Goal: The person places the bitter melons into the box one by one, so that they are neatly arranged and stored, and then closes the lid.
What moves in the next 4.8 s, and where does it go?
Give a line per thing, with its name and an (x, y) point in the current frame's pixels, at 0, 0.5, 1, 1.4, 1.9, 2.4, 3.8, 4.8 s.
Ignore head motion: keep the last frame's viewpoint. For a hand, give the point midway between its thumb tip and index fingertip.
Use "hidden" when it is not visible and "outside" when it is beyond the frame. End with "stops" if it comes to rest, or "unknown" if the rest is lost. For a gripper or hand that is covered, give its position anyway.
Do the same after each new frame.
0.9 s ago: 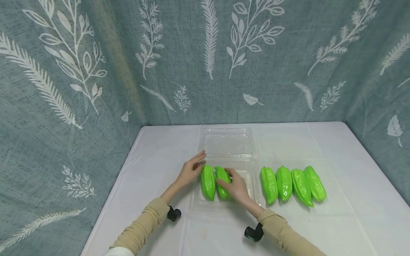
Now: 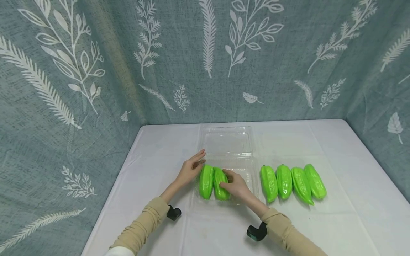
right hand: (213, 176) (211, 176) (212, 175) (213, 171) (214, 169) (224, 164) (251, 158) (279, 156)

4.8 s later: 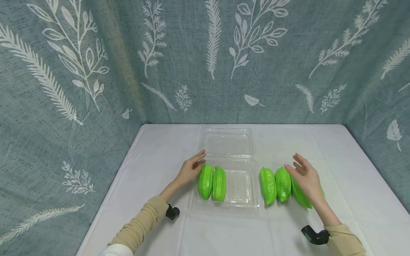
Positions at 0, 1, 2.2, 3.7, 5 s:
green bitter melon: (315, 185) (315, 185) (313, 185) (314, 185) (313, 168)
right hand: (281, 158) (305, 160) (301, 174) (304, 174) (307, 160)

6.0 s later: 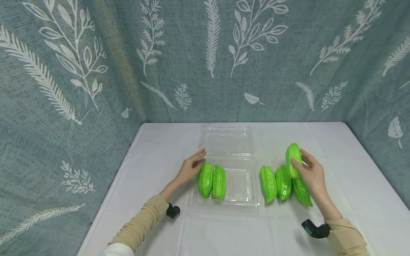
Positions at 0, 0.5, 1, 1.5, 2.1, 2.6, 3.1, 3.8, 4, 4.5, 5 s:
green bitter melon: (294, 161) (281, 162) (269, 162) (262, 161) (251, 164) (242, 170) (237, 174) (234, 179) (234, 181) stops
right hand: (288, 152) (274, 153) (261, 153) (254, 153) (244, 155) (234, 161) (229, 165) (226, 170) (225, 171) (225, 172) (225, 175)

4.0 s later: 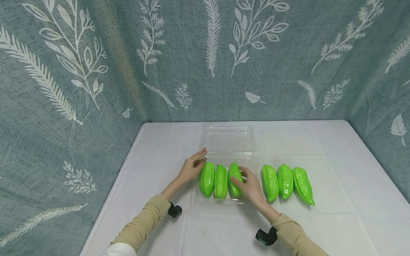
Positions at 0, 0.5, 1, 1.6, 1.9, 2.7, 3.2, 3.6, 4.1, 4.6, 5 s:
right hand: (226, 170) (226, 172) (226, 175) (227, 177) (227, 177) (227, 176) (226, 170) (225, 167) (232, 165) (243, 160) (253, 158)

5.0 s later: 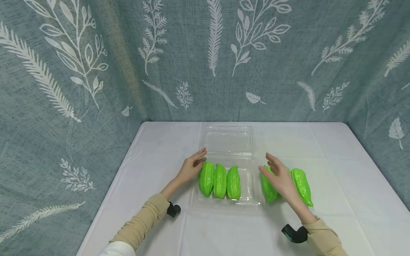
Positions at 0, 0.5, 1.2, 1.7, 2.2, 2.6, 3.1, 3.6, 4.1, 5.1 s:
right hand: (253, 159) (267, 156) (284, 154) (294, 155) (294, 159) (294, 163) (293, 172) (292, 176) stops

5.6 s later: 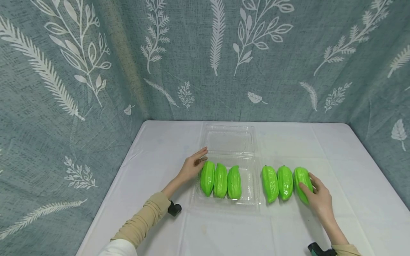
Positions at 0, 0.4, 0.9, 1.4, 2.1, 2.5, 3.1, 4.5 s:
green bitter melon: (303, 186) (308, 181) (317, 173) (314, 170) (299, 167) (289, 165) (277, 163) (252, 171)
right hand: (295, 175) (300, 172) (312, 164) (307, 161) (292, 158) (283, 156) (269, 154) (244, 163)

